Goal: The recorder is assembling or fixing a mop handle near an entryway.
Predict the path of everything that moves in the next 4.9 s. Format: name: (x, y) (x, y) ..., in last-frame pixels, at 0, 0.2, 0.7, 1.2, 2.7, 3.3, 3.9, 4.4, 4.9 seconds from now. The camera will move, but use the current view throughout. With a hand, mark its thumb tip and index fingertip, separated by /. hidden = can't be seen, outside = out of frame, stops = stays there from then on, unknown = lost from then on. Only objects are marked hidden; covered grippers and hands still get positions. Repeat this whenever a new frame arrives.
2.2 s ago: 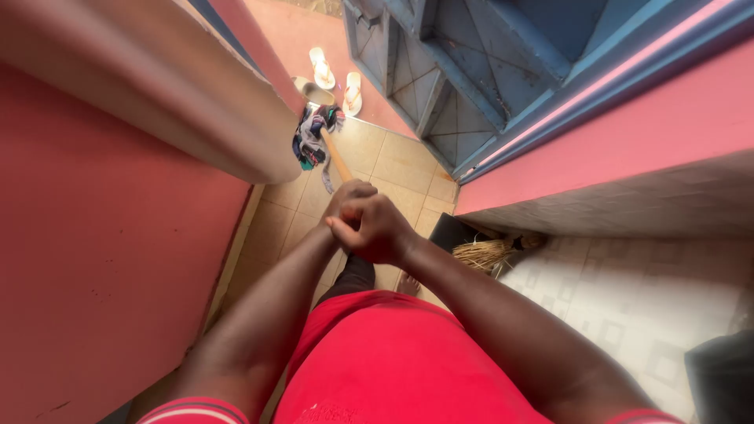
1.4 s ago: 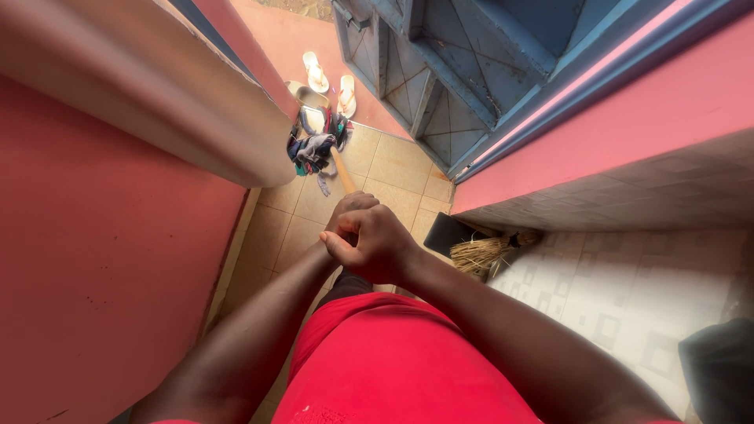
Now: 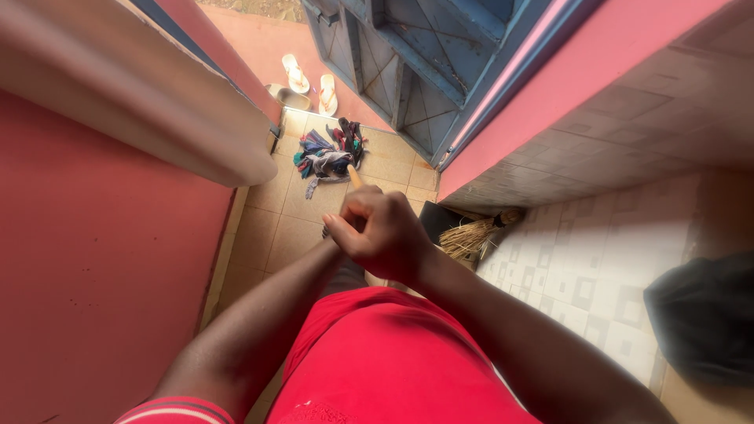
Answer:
rag mop with wooden handle: (336, 158) (343, 163) (351, 180) (366, 165) (323, 181) (409, 207) (388, 224) (289, 230) (280, 287)
left hand: (350, 202)/(363, 214) (351, 209)/(358, 216) (388, 237)/(376, 231) (397, 220)/(381, 225) (350, 232)/(339, 234) (433, 259)/(420, 260) (419, 285)/(419, 273) (339, 275)/(330, 270) (364, 302)/(358, 304)
right hand: (331, 222)/(352, 231) (329, 236)/(340, 235) (336, 305)/(353, 313) (346, 274)/(365, 285) (318, 296)/(338, 310) (400, 319)/(411, 336) (464, 323)/(432, 317) (354, 293)/(338, 299) (361, 341)/(349, 358)

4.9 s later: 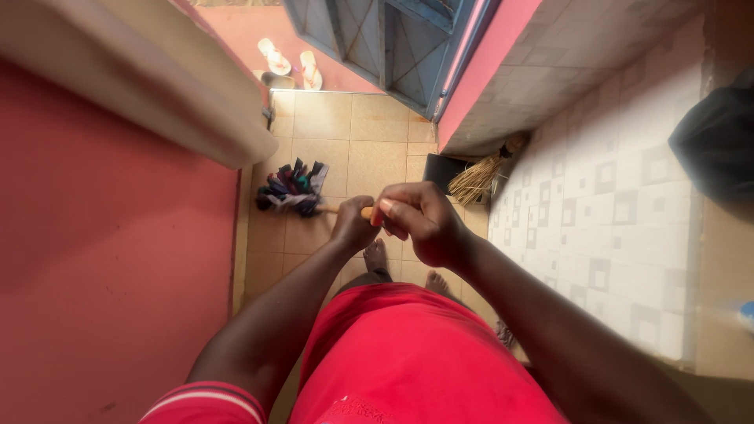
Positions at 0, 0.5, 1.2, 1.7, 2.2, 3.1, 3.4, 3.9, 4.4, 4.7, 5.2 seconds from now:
rag mop with wooden handle: (302, 197) (395, 200) (332, 215) (292, 253) (350, 223) (364, 199) (352, 198) (359, 202) (357, 201) (349, 191) (361, 194)
left hand: (385, 214)/(379, 218) (466, 249)/(451, 238) (406, 250)/(402, 246) (377, 262)/(371, 257) (422, 235)/(414, 231) (425, 235)/(411, 231) (405, 236)/(394, 235) (395, 248)/(383, 245) (396, 255)/(384, 264) (397, 249)/(384, 249) (402, 238)/(388, 238)
right hand: (388, 206)/(379, 227) (484, 281)/(473, 283) (449, 245)/(424, 253) (382, 257)/(376, 276) (421, 271)/(422, 283) (438, 236)/(435, 252) (397, 250)/(403, 268) (361, 314)/(390, 316) (355, 351)/(384, 341) (348, 300)/(369, 303) (361, 306)/(383, 303)

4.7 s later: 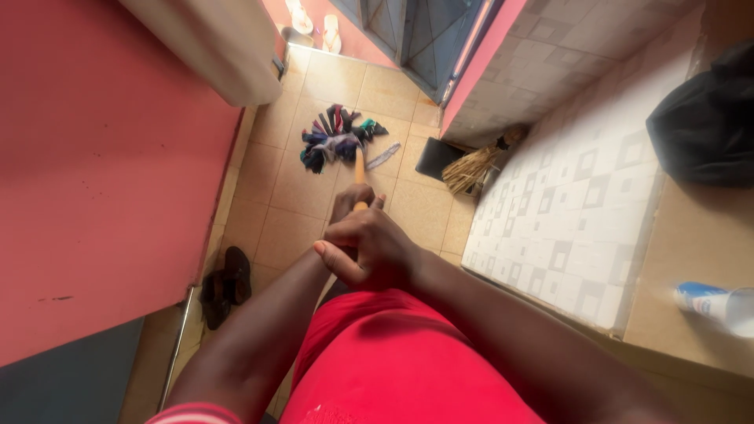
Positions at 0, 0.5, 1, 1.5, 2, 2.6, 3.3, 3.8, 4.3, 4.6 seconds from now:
rag mop with wooden handle: (346, 144) (357, 148) (337, 128) (330, 120) (316, 115) (357, 98) (387, 11) (380, 8) outside outside
left hand: (388, 217)/(374, 215) (393, 204)/(380, 203) (390, 164)/(391, 173) (378, 175)/(374, 176) (379, 171)/(362, 172) (412, 163)/(405, 157) (503, 50)/(481, 60) (429, 95)/(420, 103) (423, 87)/(419, 96) (419, 73)/(419, 79)
right hand: (323, 251)/(344, 260) (336, 261)/(360, 263) (339, 196)/(358, 210) (327, 200)/(343, 206) (298, 191)/(307, 198) (364, 176)/(370, 180) outside (404, 75)/(404, 77) (388, 71)/(393, 76) (391, 72)/(394, 80)

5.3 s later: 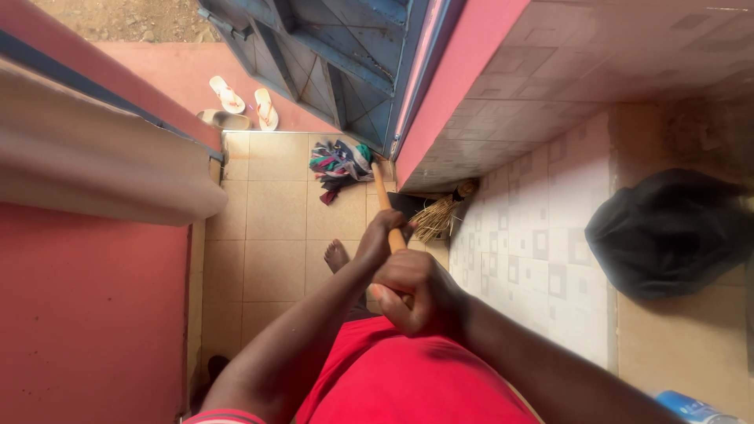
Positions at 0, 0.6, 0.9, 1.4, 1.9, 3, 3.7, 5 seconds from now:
rag mop with wooden handle: (353, 166) (330, 164) (287, 165) (213, 197) (286, 195) (276, 199) (164, 333) (294, 229)
left hand: (410, 224)/(398, 229) (413, 236)/(408, 224) (368, 232)/(363, 222) (304, 246)/(297, 239) (367, 223)/(352, 232) (355, 223)/(345, 219) (281, 288)/(276, 291) (396, 250)/(390, 245)
right hand: (384, 294)/(389, 297) (429, 246)/(418, 243) (376, 254)/(368, 248) (303, 275)/(290, 278) (361, 292)/(351, 289) (362, 240)/(351, 240) (266, 274)/(254, 288) (405, 247)/(389, 254)

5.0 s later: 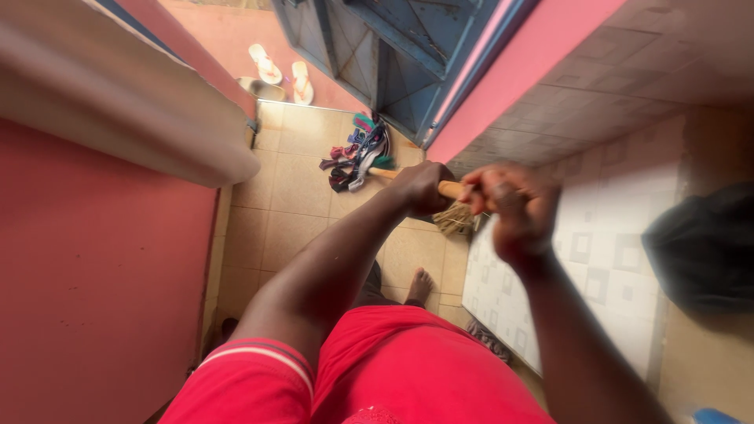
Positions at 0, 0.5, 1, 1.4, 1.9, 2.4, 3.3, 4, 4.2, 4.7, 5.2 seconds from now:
rag mop with wooden handle: (363, 159) (285, 145) (264, 268) (337, 229) (401, 138) (397, 153) (319, 178) (387, 157) (338, 148) (261, 134) (319, 137)
left hand: (453, 202)/(446, 197) (364, 193)/(354, 194) (375, 214)/(368, 221) (436, 185)/(419, 196) (469, 177)/(457, 186) (476, 195)/(464, 190) (417, 189)/(404, 202) (450, 203)/(448, 183) (409, 190)/(401, 181) (319, 178)/(300, 184) (385, 183)/(366, 193)
right hand: (493, 177)/(470, 186) (385, 200)/(368, 207) (383, 159)/(378, 185) (444, 157)/(438, 179) (476, 204)/(470, 223) (542, 160)/(508, 180) (437, 199)/(435, 231) (473, 188)/(456, 194) (421, 188)/(412, 188) (283, 218)/(288, 216) (340, 241)/(371, 248)

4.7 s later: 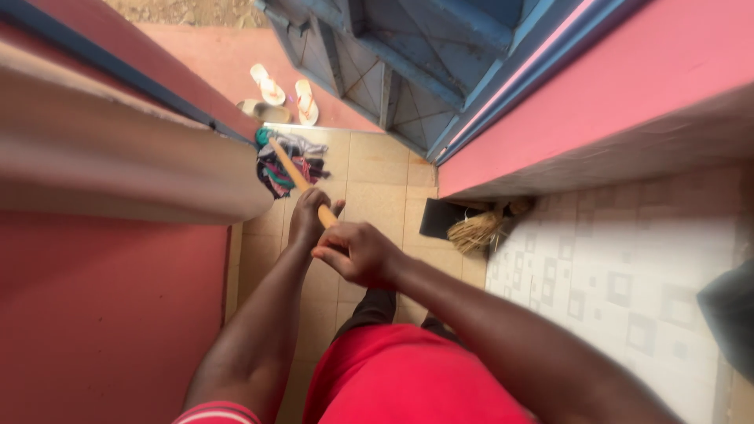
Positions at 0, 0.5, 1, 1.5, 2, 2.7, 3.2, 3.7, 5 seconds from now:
rag mop with wooden handle: (287, 163) (350, 166) (450, 173) (466, 161) (480, 157) (467, 159) (436, 163) (415, 171) (303, 134)
left hand: (341, 201)/(322, 208) (412, 207)/(393, 218) (472, 209)/(472, 214) (499, 203)/(496, 204) (501, 205)/(489, 209) (509, 226)/(506, 210) (500, 224)/(498, 205) (482, 209)/(479, 199) (391, 193)/(380, 196)
right hand: (317, 252)/(321, 249) (379, 276)/(410, 282) (478, 286)/(510, 293) (516, 239)/(524, 244) (500, 244)/(507, 246) (527, 232)/(516, 238) (543, 210)/(523, 225) (516, 199)/(494, 211) (379, 233)/(372, 232)

